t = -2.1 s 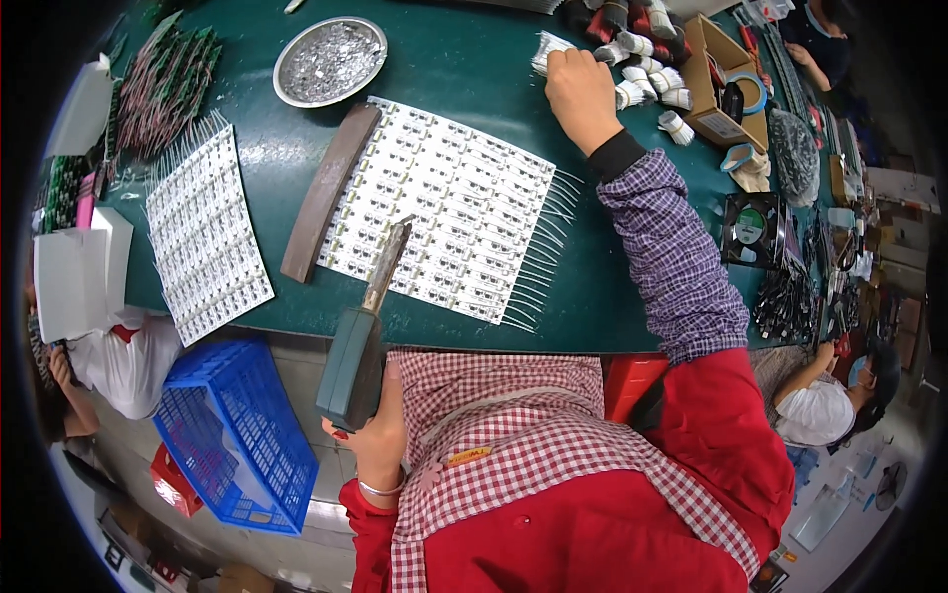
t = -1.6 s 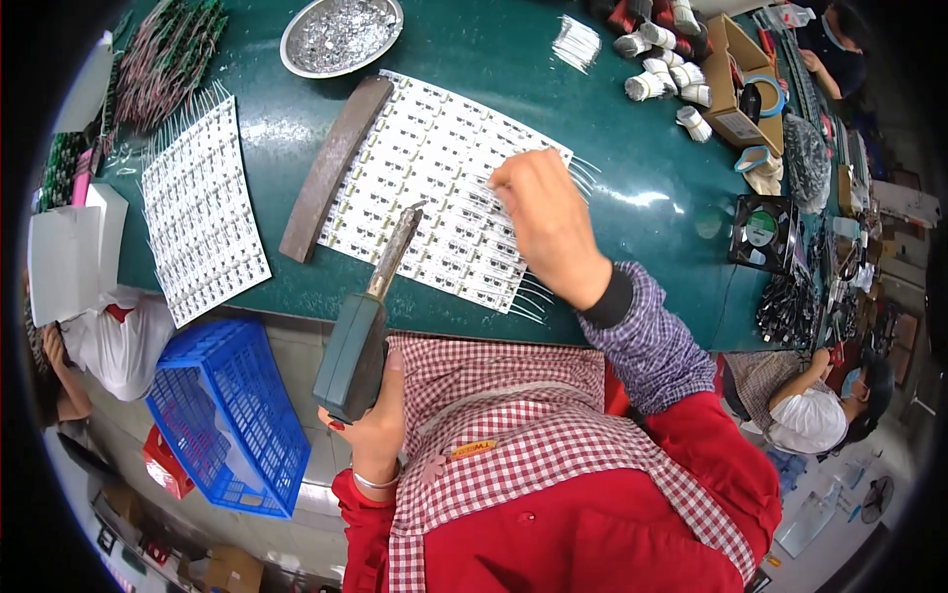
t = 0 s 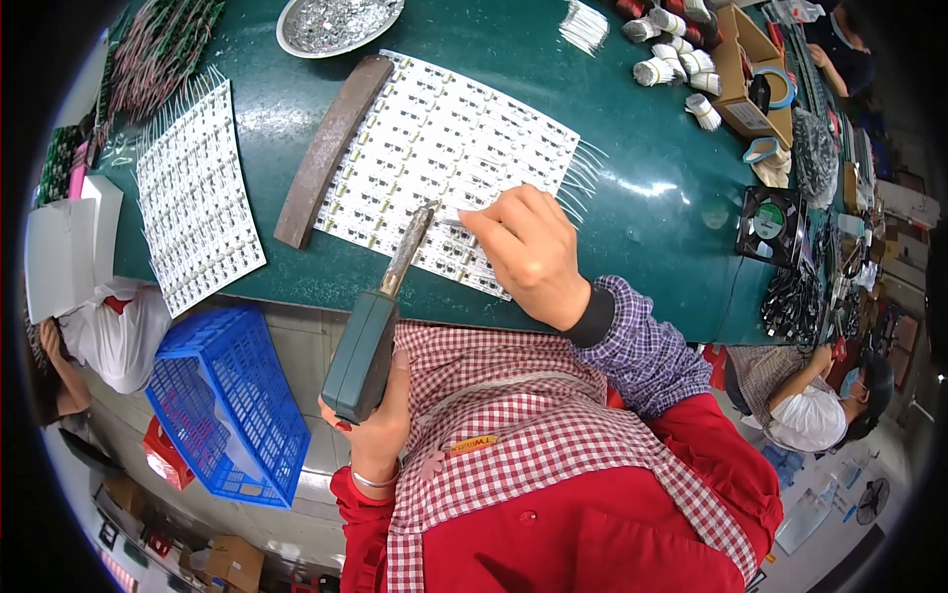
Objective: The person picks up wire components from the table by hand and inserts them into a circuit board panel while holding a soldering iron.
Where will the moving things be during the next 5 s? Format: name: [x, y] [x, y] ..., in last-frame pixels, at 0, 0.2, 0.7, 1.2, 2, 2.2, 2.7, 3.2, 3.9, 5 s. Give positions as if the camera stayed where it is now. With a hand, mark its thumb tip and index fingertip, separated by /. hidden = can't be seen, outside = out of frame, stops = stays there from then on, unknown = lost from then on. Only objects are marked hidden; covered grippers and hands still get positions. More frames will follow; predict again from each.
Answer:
green soldering gun: [375, 311] [377, 313] [383, 309] [369, 319] [382, 319] [381, 319] [373, 327] [370, 327] [382, 325] [376, 334]
small bunch of short white wires: [455, 222] [454, 219] [454, 221] [453, 223] [453, 228] [452, 229] [454, 228] [454, 241] [445, 234] [442, 243]
left hand: [402, 354]/[381, 344] [401, 355]/[380, 347] [402, 357]/[386, 348] [395, 363]/[376, 349] [402, 366]/[385, 361] [403, 367]/[386, 360] [400, 369]/[380, 360] [397, 371]/[379, 362] [399, 369]/[384, 365] [398, 379]/[380, 372]

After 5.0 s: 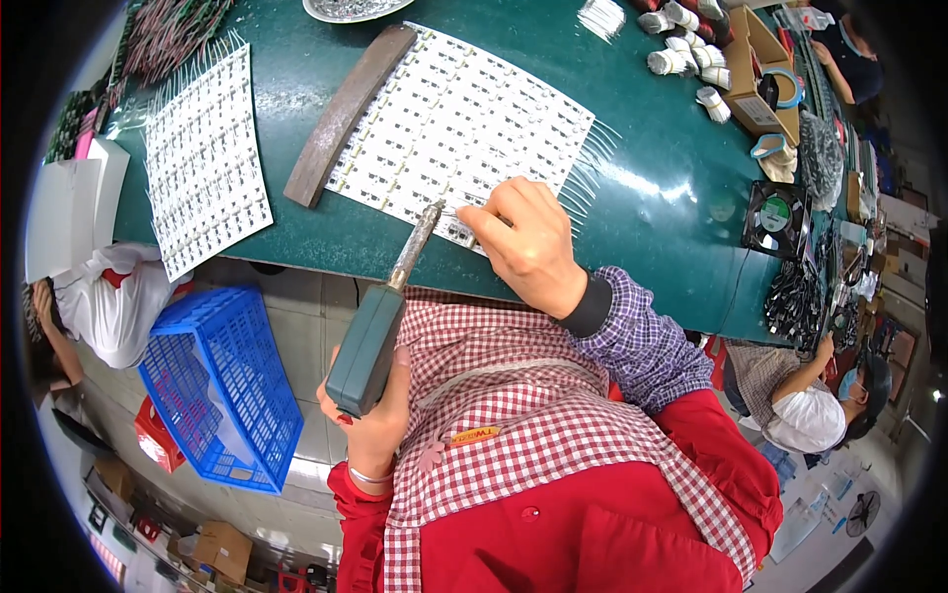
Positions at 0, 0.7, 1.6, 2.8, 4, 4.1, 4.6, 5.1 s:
green soldering gun: [382, 302] [371, 311] [380, 312] [380, 310] [375, 318] [377, 318] [366, 325] [372, 329]
small bunch of short white wires: [455, 212] [454, 213] [457, 221] [458, 219] [452, 226] stops
left hand: [401, 351]/[383, 343] [397, 354]/[376, 343] [398, 356]/[381, 352] [400, 359]/[382, 350] [400, 365]/[381, 355] [402, 366]/[382, 357] stops

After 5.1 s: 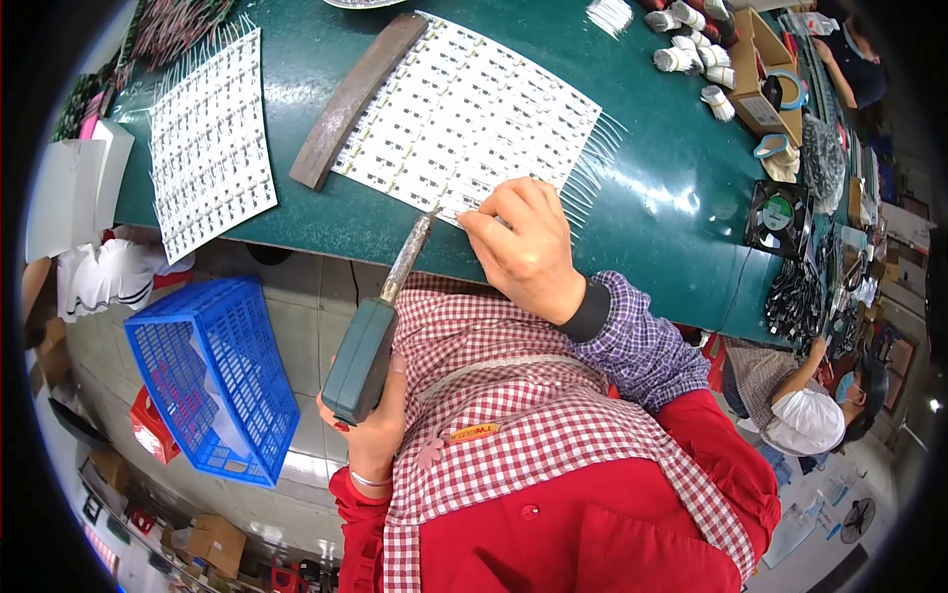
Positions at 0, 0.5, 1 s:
green soldering gun: [373, 316] [379, 315] [345, 312]
left hand: [401, 361]/[378, 350] [398, 362]/[382, 351] [377, 355]/[349, 329]

